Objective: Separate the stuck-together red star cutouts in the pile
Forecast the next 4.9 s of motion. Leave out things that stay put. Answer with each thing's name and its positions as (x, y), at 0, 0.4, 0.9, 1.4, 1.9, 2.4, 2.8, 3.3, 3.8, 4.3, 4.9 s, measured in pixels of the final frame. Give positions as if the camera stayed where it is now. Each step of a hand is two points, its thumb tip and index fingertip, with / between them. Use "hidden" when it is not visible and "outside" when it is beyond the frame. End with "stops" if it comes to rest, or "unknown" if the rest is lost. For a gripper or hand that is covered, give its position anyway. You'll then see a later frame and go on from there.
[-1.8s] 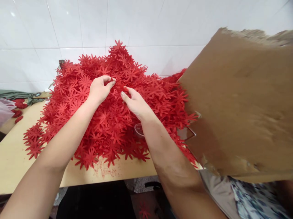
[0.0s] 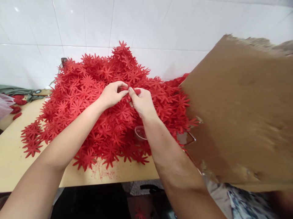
red star cutout stack: (130, 91) (126, 95) (124, 91) (129, 91) (129, 93) (143, 92) (129, 95) (123, 90) (132, 97) (127, 96) (135, 95)
left hand: (127, 92)/(129, 90) (126, 88)/(125, 91) (119, 85)/(116, 87) (124, 93)/(120, 95) (123, 96)/(117, 101) (120, 94)/(120, 96) (122, 95)/(120, 98) (124, 89)/(112, 97) (113, 90)/(115, 80) (125, 99)/(127, 93) (118, 93)/(119, 93)
right hand: (127, 85)/(131, 97) (128, 87)/(126, 96) (123, 92)/(128, 102) (131, 90)/(131, 96) (127, 93)/(128, 95) (137, 90)/(139, 92) (133, 87)/(135, 98) (123, 91)/(123, 95) (126, 92)/(130, 97) (127, 93)/(128, 99) (133, 92)/(136, 94)

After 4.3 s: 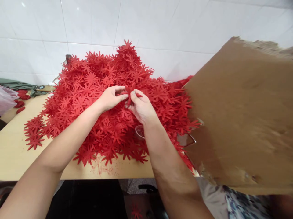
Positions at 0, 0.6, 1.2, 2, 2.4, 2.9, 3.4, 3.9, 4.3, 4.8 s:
red star cutout stack: (130, 94) (137, 93) (132, 94) (126, 94) (129, 93) (129, 95) (132, 96) (132, 95) (136, 94) (132, 94)
left hand: (127, 97)/(130, 91) (121, 91)/(121, 91) (132, 96)/(132, 92) (121, 85)/(116, 91) (124, 87)/(122, 92) (124, 94)/(127, 91) (129, 98)/(130, 92) (128, 99)/(130, 93) (129, 95)/(129, 89) (130, 97)/(127, 103)
right hand: (129, 91)/(130, 96) (135, 90)/(138, 93) (135, 87)/(131, 103) (120, 102)/(125, 100) (129, 91)/(132, 103) (131, 94)/(131, 99) (127, 97)/(129, 100) (134, 89)/(135, 95) (138, 85)/(138, 93) (132, 89)/(137, 98)

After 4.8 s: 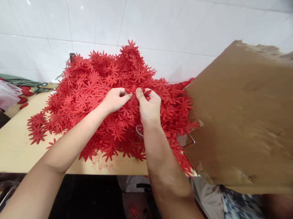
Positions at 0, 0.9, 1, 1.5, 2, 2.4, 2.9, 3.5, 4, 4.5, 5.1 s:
red star cutout stack: (135, 92) (142, 92) (134, 96) (135, 97) (134, 94) (136, 95) (136, 94) (141, 98) (138, 95) (140, 97) (147, 96)
left hand: (133, 95)/(130, 101) (118, 85)/(115, 82) (115, 88)/(115, 78) (136, 96)/(134, 99) (129, 84)/(128, 87) (129, 88)/(124, 89) (133, 88)/(125, 96) (135, 94)/(132, 97) (137, 83)/(129, 99) (141, 96)/(134, 99) (134, 96)/(137, 97)
right hand: (135, 87)/(139, 96) (139, 91)/(139, 96) (137, 92)/(136, 96) (134, 93)/(140, 103) (132, 99)/(133, 103) (137, 96)/(136, 102) (136, 98)/(139, 96) (141, 96)/(143, 100) (141, 95)/(140, 95) (142, 93)/(144, 96) (148, 97)/(150, 95)

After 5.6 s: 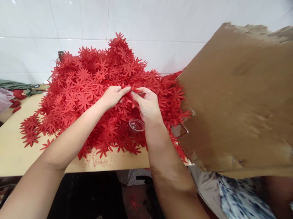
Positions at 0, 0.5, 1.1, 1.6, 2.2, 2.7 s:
red star cutout stack: (133, 91) (145, 95) (132, 95) (132, 97) (130, 94) hidden
left hand: (132, 88)/(122, 98) (116, 89)/(116, 90) (126, 96)/(128, 96) (118, 91)/(120, 79) (122, 91)/(126, 91) (117, 86)/(120, 80)
right hand: (129, 92)/(133, 92) (143, 88)/(148, 91) (134, 92)/(133, 94) (134, 90)/(135, 93) (133, 92)/(136, 94) (132, 98)/(134, 90)

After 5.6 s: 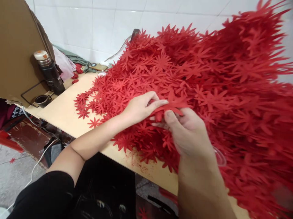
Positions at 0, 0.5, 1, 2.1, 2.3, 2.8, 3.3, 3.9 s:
red star cutout: (171, 106) (175, 107) (179, 90) hidden hidden hidden hidden hidden
red star cutout: hidden hidden hidden (210, 73) (211, 77) (239, 77) (230, 74) (215, 74)
left hand: (169, 100)/(154, 107) (168, 105)/(165, 106) (180, 92)/(165, 93) (217, 75)/(203, 77) (198, 65)/(191, 70) (194, 75)/(207, 63) (187, 70)/(186, 69) (214, 67)/(205, 71)
right hand: (168, 111)/(168, 108) (189, 100)/(195, 101) (203, 77)/(215, 80) (233, 64)/(213, 89) (243, 66)/(222, 86) (219, 79)/(233, 79) (236, 71)/(244, 68) (215, 69)/(222, 73)

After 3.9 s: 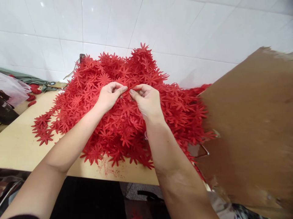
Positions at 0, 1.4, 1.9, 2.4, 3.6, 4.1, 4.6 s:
red star cutout stack: hidden (50, 118) (42, 112) (43, 96) (131, 113) hidden hidden
left hand: (127, 87)/(124, 90) (55, 119)/(50, 118) (43, 114)/(41, 110) (45, 100)/(48, 103) (133, 99)/(137, 101) (123, 89)/(134, 87) (133, 99)/(142, 82)

